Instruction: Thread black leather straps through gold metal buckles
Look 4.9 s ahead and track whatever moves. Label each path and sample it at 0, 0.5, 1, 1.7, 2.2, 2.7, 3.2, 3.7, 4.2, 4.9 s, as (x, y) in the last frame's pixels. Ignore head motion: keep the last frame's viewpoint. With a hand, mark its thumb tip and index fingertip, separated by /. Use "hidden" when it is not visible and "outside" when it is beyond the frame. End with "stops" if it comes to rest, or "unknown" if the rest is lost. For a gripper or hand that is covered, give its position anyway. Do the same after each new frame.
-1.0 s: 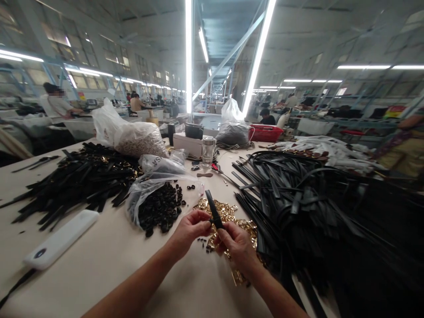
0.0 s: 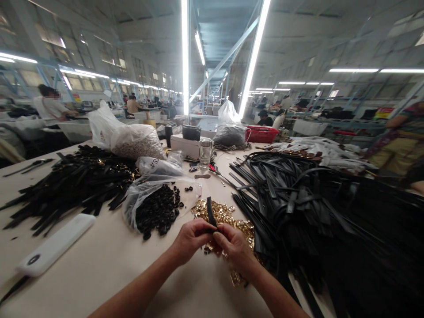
black leather strap with buckle: (211, 217) (200, 223) (202, 220) (200, 213) (200, 216) (200, 215) (148, 188) hidden hidden hidden
left hand: (215, 235)/(215, 232) (207, 225)/(213, 231) (216, 237)/(215, 230) (209, 223)/(216, 223) (210, 224)/(217, 230) (213, 227)/(214, 230) (160, 188)/(157, 195) (82, 162)/(82, 164) (184, 205)/(182, 197) (202, 216)/(202, 209)
right hand: (213, 232)/(212, 237) (213, 238)/(210, 244) (215, 234)/(215, 242) (212, 231)/(212, 240) (212, 234)/(209, 233) (210, 234)/(210, 242) (209, 240)/(208, 234) (208, 241)/(208, 238) (240, 218)/(239, 213) (249, 213)/(253, 213)

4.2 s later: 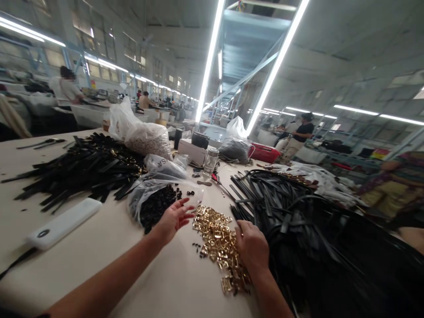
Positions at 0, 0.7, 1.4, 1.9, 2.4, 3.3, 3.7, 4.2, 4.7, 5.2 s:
black leather strap: hidden (240, 222) (218, 232) (216, 236) (218, 240) (223, 243) (224, 243) (228, 237) (221, 231) (220, 238)
left hand: (190, 207)/(188, 200) (206, 221)/(205, 214) (204, 217)/(204, 216) (209, 224)/(206, 222) (210, 227)/(209, 221) (215, 238)/(217, 235) (217, 238)/(217, 240) (213, 228)/(210, 240) (202, 217)/(199, 224) (211, 228)/(209, 237)
right hand: (238, 229)/(237, 224) (246, 226)/(250, 227) (226, 235)/(230, 250) (221, 239)/(218, 245) (214, 241)/(214, 236) (218, 241)/(216, 243) (217, 242)/(216, 245) (224, 238)/(223, 239) (236, 227)/(230, 225) (218, 240)/(217, 233)

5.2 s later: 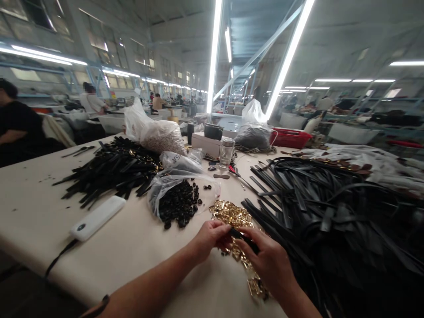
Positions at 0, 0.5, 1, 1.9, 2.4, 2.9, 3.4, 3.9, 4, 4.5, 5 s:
black leather strap: (242, 237) (238, 239) (242, 238) (242, 236) (237, 235) (235, 243) (236, 236) (242, 241) (241, 243) (244, 239) (247, 231)
left hand: (230, 225)/(230, 235) (230, 226)/(229, 236) (196, 206)/(199, 206) (228, 224)/(227, 225) (231, 228)/(228, 226) (231, 233)/(227, 234) (232, 230)/(228, 229) (236, 236)/(229, 235) (238, 239)/(232, 239) (231, 228)/(229, 233) (197, 204)/(202, 203)
right hand: (239, 240)/(238, 231) (239, 240)/(239, 247) (242, 238)/(244, 245) (244, 236)/(243, 240) (242, 238)/(243, 245) (240, 245)/(239, 250) (240, 239)/(241, 245) (237, 242)/(236, 225) (234, 245)/(233, 231) (251, 244)/(247, 242) (252, 234)/(250, 237)

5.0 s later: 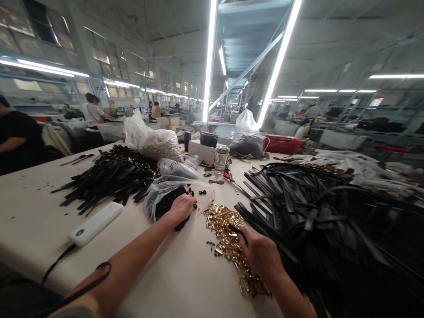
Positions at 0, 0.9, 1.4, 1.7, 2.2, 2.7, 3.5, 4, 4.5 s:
left hand: (193, 208)/(197, 207) (210, 227)/(214, 227) (209, 229)/(211, 224) (208, 229)/(211, 225) (217, 224)/(215, 222) (221, 224)/(219, 221) (227, 233)/(224, 228) (226, 227)/(225, 230) (225, 227)/(223, 228)
right hand: (242, 234)/(241, 237) (244, 235)/(241, 236) (244, 236)/(240, 234) (244, 236)/(241, 237) (240, 235)/(237, 235) (234, 236)/(235, 243) (234, 231)/(231, 232) (232, 232)/(231, 234) (238, 227)/(237, 236)

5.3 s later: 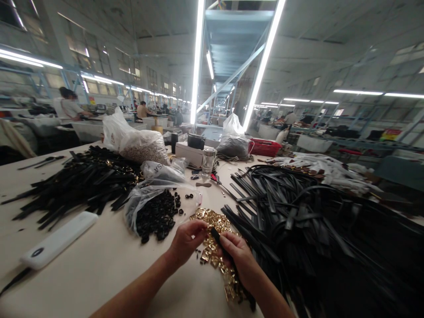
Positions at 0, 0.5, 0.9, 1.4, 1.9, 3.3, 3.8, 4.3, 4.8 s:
black leather strap: (222, 244) (219, 244) (223, 255) (218, 241) (216, 243) stops
gold metal buckle: (209, 228) (211, 229) (211, 232) (212, 235) (214, 238) hidden hidden (214, 240) (214, 240)
left hand: (208, 233)/(209, 232) (209, 233)/(211, 231) (208, 234)/(211, 228) (206, 226)/(204, 226) (213, 242)/(212, 239) (213, 238)/(212, 234) (209, 236)/(209, 230) (213, 240)/(211, 231) (214, 243)/(213, 238)
right hand: (219, 235)/(216, 244) (217, 236)/(216, 246) (217, 236)/(215, 244) (220, 239)/(223, 250) (216, 241)/(215, 250) (214, 242)/(214, 251) (218, 249)/(219, 261) (215, 245)/(218, 258) (213, 245)/(217, 258)

